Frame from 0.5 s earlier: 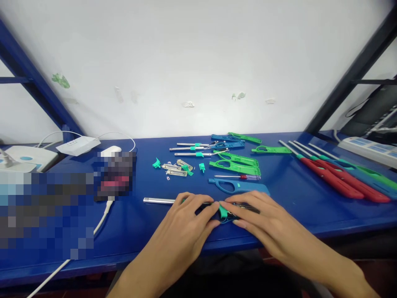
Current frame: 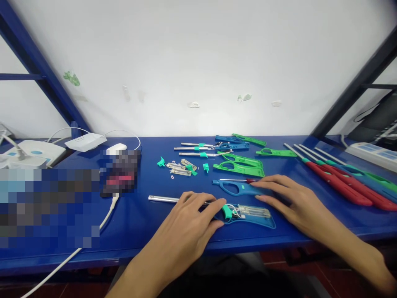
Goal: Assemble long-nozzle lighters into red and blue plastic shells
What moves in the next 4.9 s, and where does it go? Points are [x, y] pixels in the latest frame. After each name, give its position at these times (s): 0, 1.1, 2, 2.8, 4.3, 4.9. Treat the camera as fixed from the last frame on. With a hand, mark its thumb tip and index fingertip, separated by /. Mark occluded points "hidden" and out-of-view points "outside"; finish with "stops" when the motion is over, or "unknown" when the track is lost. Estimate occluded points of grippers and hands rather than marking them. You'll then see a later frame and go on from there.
blue long-nozzle lighter: [241, 215] [238, 215] [229, 218] [234, 217] stops
blue plastic shell half: [243, 189] [271, 182] [243, 211] [246, 208] [241, 212] [242, 213]
left hand: [219, 219]/[228, 204] [196, 199]/[206, 186] [205, 205]/[214, 191] [201, 197]/[216, 195] [200, 204]/[212, 202] [196, 208]/[211, 199]
right hand: [260, 197]/[250, 184] [281, 183]/[268, 175] [259, 217]/[251, 205] [276, 203]/[259, 201] [258, 222]/[248, 207] [260, 222]/[244, 206]

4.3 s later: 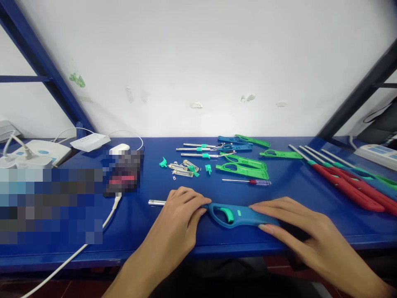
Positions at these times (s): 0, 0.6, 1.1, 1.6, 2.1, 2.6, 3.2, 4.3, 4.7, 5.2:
blue long-nozzle lighter: [236, 218] [238, 218] [230, 210] [226, 214] [233, 217] [228, 214] [233, 217] [229, 212] [231, 219] [233, 217]
blue plastic shell half: [244, 215] [245, 215] [237, 209] [234, 214] [244, 221] [240, 217] [243, 219] [241, 211] [242, 219] [245, 219]
green plastic trigger: [228, 214] [228, 215] [222, 207] hidden hidden hidden [229, 213] hidden hidden hidden
left hand: [202, 206]/[215, 204] [198, 210]/[213, 201] [205, 208]/[214, 200] [203, 204]/[215, 207] [204, 205]/[216, 198] [192, 200]/[203, 178] [190, 206]/[203, 198] [205, 214]/[212, 201] [211, 218]/[221, 213] [205, 215]/[212, 202]
right hand: [262, 226]/[251, 210] [264, 226]/[248, 208] [247, 216]/[239, 203] [244, 220]/[235, 208] [257, 234]/[246, 215] [259, 234]/[248, 213] [256, 227]/[244, 208] [251, 217]/[248, 210] [248, 223]/[244, 211] [252, 224]/[247, 213]

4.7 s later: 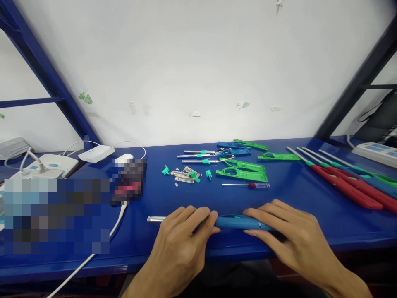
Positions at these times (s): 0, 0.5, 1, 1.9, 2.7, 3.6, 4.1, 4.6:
blue long-nozzle lighter: [232, 223] [234, 221] [232, 228] [239, 218] [239, 206] [232, 204] [224, 203] [225, 204]
blue plastic shell half: [242, 222] [245, 221] [243, 228] [253, 225] [248, 206] [244, 204] [236, 204] [236, 204]
green plastic trigger: hidden hidden hidden hidden [232, 201] [228, 202] [220, 201] [220, 202]
red long-nozzle lighter: [336, 181] [336, 181] [336, 181] [336, 181] [336, 181] [341, 177] [378, 166] [340, 190]
left hand: [212, 221]/[221, 216] [207, 219]/[213, 206] [194, 228]/[216, 226] [194, 202]/[221, 192] [214, 209]/[228, 201] [215, 203]/[218, 204] [207, 207]/[210, 198] [209, 206]/[211, 198]
right hand: [249, 227]/[244, 214] [253, 227]/[247, 216] [251, 233]/[245, 219] [258, 244]/[236, 209] [241, 218]/[229, 198] [353, 187]/[366, 172] outside [367, 195]/[366, 195]

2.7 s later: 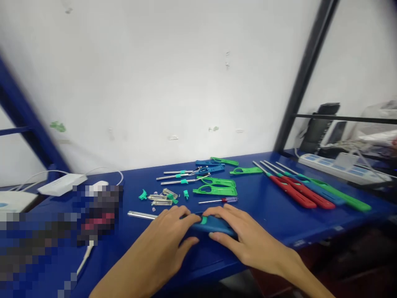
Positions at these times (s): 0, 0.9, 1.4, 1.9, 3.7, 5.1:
blue long-nozzle lighter: [210, 225] [207, 224] [203, 224] [203, 224] [204, 236] [204, 236]
blue plastic shell half: [216, 224] [215, 223] [212, 223] [212, 224] [215, 237] [215, 237]
green plastic trigger: [203, 221] [204, 222] [200, 222] [200, 222] [202, 234] [202, 234]
red long-nozzle lighter: [288, 190] [290, 187] [299, 178] [291, 198] [238, 206] [209, 219]
left hand: [190, 232]/[202, 221] [191, 225]/[196, 226] [186, 230]/[190, 221] [188, 230]/[191, 220] outside/[122, 281] unknown
right hand: [213, 237]/[203, 218] [298, 195]/[304, 181] [314, 200]/[357, 184] [306, 200]/[308, 200] [263, 211]/[259, 202] [236, 190]/[236, 190]

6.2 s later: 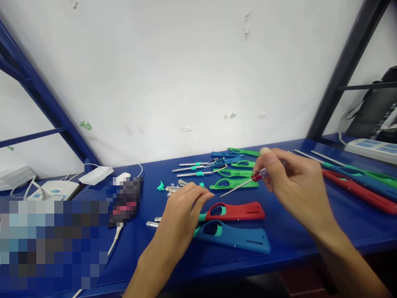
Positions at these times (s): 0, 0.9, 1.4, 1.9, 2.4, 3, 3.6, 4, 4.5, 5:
red long-nozzle lighter: [226, 212] [226, 212] [226, 212] [226, 212] [226, 212] [226, 212] [255, 216] [255, 218] [258, 220] [245, 216]
small red-handled screwdriver: [253, 179] [249, 177] [247, 184] [277, 181] [280, 182] [274, 185] [276, 186] [277, 186] [278, 189] [278, 193]
left hand: [207, 192]/[213, 200] [212, 196]/[219, 194] [213, 199]/[221, 196] [243, 201]/[256, 189] [255, 202]/[265, 198] [256, 202]/[264, 195] [252, 204]/[268, 198] [252, 206]/[270, 197] [256, 208]/[270, 201] [253, 212]/[264, 209]
right hand: [258, 150]/[256, 175] [256, 150]/[252, 174] [248, 162]/[250, 182] [283, 166]/[282, 168] [274, 169]/[276, 173] [269, 171]/[270, 173] [272, 169]/[273, 172] [275, 169]/[275, 173] [274, 171]/[275, 177] [272, 178]/[273, 184]

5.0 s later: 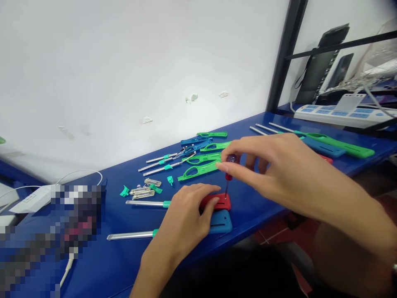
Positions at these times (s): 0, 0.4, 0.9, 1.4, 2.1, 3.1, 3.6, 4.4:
red long-nozzle lighter: [211, 202] [206, 200] [193, 200] stops
small red-handled screwdriver: [228, 178] [212, 177] [187, 181] [187, 181] [189, 179] stops
left hand: [215, 197]/[225, 192] [200, 200]/[212, 197] [186, 203]/[196, 195] stops
right hand: [219, 165]/[222, 170] [203, 171]/[200, 168] [178, 169]/[171, 172] [183, 166]/[172, 165] [189, 164]/[172, 164] [188, 168]/[174, 165] [188, 170]/[177, 164] [186, 168]/[182, 162]

